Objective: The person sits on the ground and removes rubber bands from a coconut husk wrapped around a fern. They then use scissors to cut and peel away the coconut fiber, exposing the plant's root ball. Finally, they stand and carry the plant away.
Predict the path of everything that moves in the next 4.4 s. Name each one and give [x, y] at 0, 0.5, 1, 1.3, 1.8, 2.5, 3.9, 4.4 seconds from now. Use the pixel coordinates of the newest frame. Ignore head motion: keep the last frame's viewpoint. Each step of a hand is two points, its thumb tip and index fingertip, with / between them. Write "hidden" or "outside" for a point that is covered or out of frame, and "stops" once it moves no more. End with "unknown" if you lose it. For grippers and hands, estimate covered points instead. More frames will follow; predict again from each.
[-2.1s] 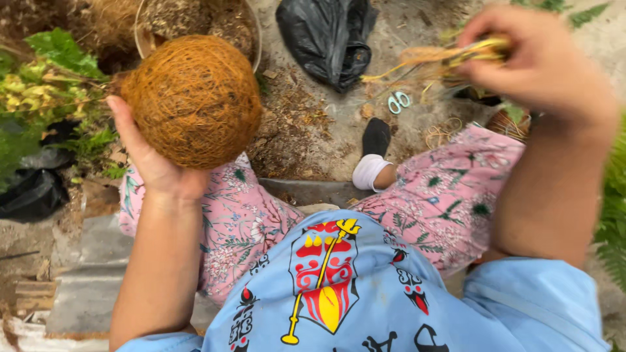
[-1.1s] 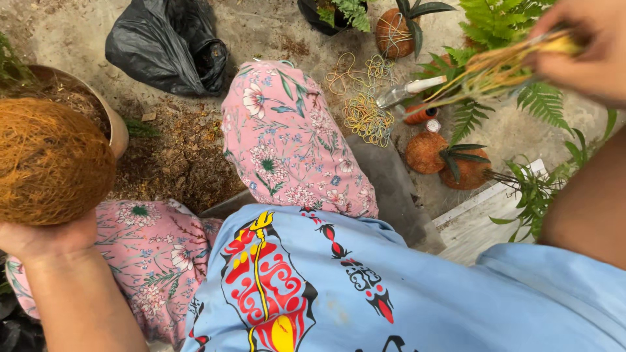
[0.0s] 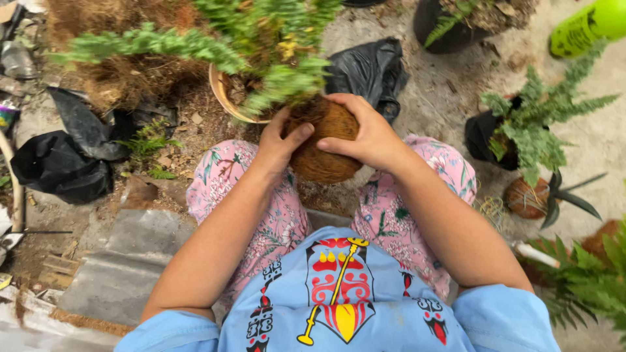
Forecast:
fern with coconut-fiber-wrapped root ball: [324, 140] [313, 146] [228, 127] [224, 130] [267, 120] [296, 110] [294, 123] [295, 125]
scissors with light blue handles: [418, 149] [418, 149] [418, 149] [418, 149] [417, 159] [370, 182] [327, 190] [328, 191]
left hand: [311, 126]/[300, 107] [300, 126]/[306, 106] [187, 112]/[214, 102] [181, 116]/[210, 105] [212, 104]/[253, 96] [230, 88]/[289, 80] [233, 99]/[285, 96] [237, 100]/[287, 97]
right hand: [323, 147]/[331, 99] [321, 132]/[309, 100] [451, 148]/[451, 146] [410, 159]/[423, 152] [406, 166]/[419, 171] [405, 209]/[373, 183] [362, 216]/[342, 191] [362, 212]/[342, 192]

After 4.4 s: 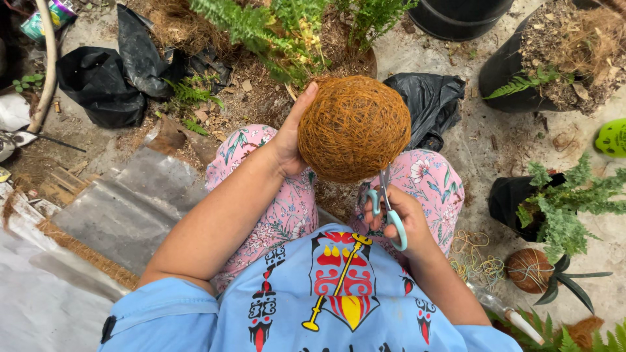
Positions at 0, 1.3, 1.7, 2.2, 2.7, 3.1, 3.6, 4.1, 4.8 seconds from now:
fern with coconut-fiber-wrapped root ball: [353, 128] [356, 140] [353, 136] [348, 130] [350, 138] [351, 140] [349, 140] stops
left hand: [310, 85]/[353, 99] [320, 96]/[355, 112] [314, 91]/[350, 107] [307, 88]/[346, 101] [312, 94]/[347, 109] [315, 96]/[347, 108] [313, 96]/[345, 110] [318, 101]/[347, 112] [316, 100]/[345, 112]
right hand: [391, 233]/[370, 206] [399, 242]/[378, 209] [396, 239]/[376, 212] [397, 238]/[377, 217] [390, 239]/[378, 218] [386, 239]/[380, 220] [391, 243]/[381, 221] [389, 240]/[385, 223] [395, 246]/[377, 224]

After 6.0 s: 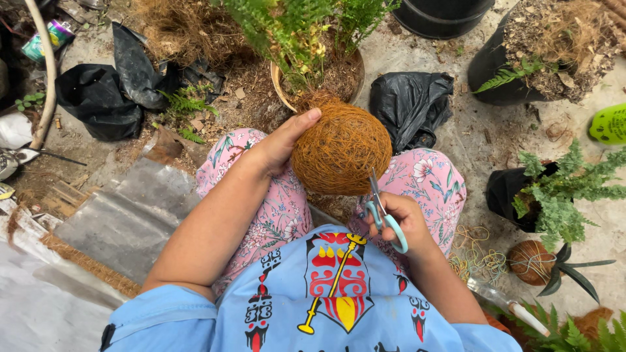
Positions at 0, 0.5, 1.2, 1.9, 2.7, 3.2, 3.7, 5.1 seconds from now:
left hand: [314, 111]/[339, 120] [311, 110]/[336, 119] [316, 115]/[334, 123] [316, 121]/[330, 115] [319, 125]/[328, 116] [320, 127]/[328, 116] [321, 129]/[326, 116] [326, 138]/[315, 117]

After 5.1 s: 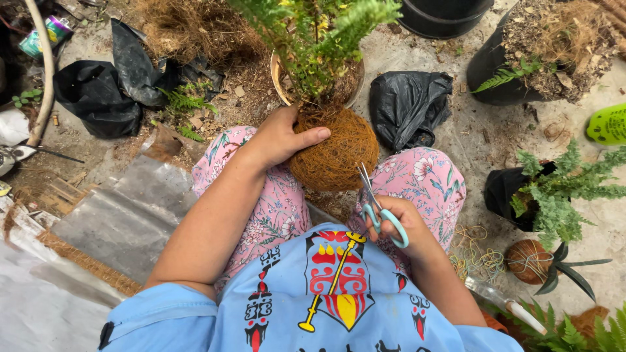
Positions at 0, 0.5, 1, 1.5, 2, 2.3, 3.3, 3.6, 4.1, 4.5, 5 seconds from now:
fern with coconut-fiber-wrapped root ball: [334, 148] [332, 147] [332, 147] [331, 147] [333, 152] [332, 150] [331, 154] [330, 152] [327, 156] [327, 160] [328, 162]
left hand: [325, 136]/[315, 115] [321, 132]/[312, 111] [324, 136]/[313, 112] [324, 135]/[312, 116] [328, 142]/[317, 114] [324, 137]/[314, 111] [326, 147]/[314, 116] [325, 144]/[314, 115] [326, 152]/[308, 125] [330, 156]/[305, 131] [331, 163]/[313, 131]
right hand: [388, 226]/[365, 219] [385, 228]/[367, 224] [386, 227]/[365, 220] [386, 227]/[364, 218] [373, 218]/[374, 216] [382, 226]/[367, 218] [381, 222]/[365, 219] [373, 216]/[372, 215] [379, 221]/[362, 219] [372, 219]/[363, 219] [374, 213]/[364, 219]

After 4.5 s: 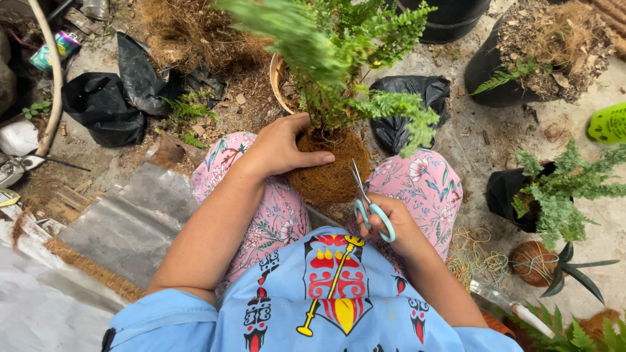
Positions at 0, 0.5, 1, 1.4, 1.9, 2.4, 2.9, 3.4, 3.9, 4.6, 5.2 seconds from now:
fern with coconut-fiber-wrapped root ball: [327, 163] [327, 166] [327, 168] [326, 171] [334, 152] [345, 159] [353, 162] [351, 167] [355, 162] [347, 133] [347, 134]
scissors with light blue handles: [366, 199] [366, 199] [366, 197] [366, 195] [410, 181] [431, 148] [475, 116] [406, 145] [437, 118] [410, 148] [433, 133]
left hand: [329, 160]/[304, 136] [330, 166]/[312, 135] [329, 168]/[313, 138] [331, 168]/[312, 142] [323, 140]/[322, 116] [333, 145]/[331, 123] [327, 150]/[360, 115] [341, 159]/[347, 130] [341, 156]/[361, 119] [322, 123]/[346, 89] [317, 124]/[346, 91]
right hand: [371, 221]/[363, 221] [374, 215]/[365, 221] [373, 213]/[364, 219] [366, 207]/[366, 213] [376, 190]/[400, 171] [389, 160]/[407, 147] [435, 129]/[449, 118] [378, 158]/[396, 125] [404, 132]/[421, 119] [384, 154]/[408, 133] [399, 145]/[418, 123]

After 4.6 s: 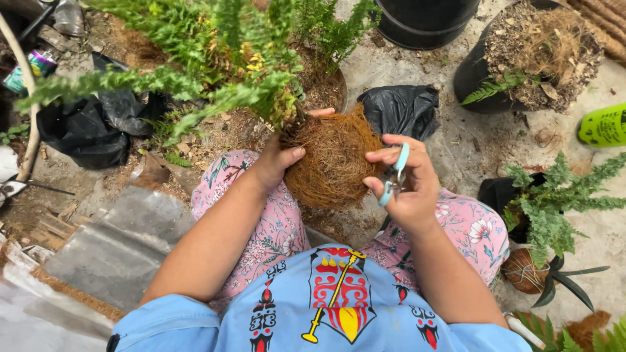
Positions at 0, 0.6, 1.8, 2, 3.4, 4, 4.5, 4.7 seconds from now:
fern with coconut-fiber-wrapped root ball: [331, 160] [330, 162] [328, 171] [335, 156] [333, 156] [347, 140] [347, 130] [339, 133]
scissors with light blue handles: [395, 175] [418, 159] [374, 150] [385, 149] [391, 134] [402, 131] [405, 132] [395, 136]
left hand: [303, 154]/[329, 113] [298, 157]/[329, 115] [311, 157]/[319, 111] [305, 137]/[295, 108] [287, 125]/[295, 115] [308, 145]/[298, 123] [292, 136]/[289, 136] [290, 127]/[292, 126]
right hand: [369, 182]/[393, 160] [383, 172]/[403, 147] [369, 155]/[346, 145] [365, 153]/[352, 139] [375, 147]/[356, 126] [391, 129]/[366, 119] [399, 129]/[367, 115] [390, 130]/[359, 115]

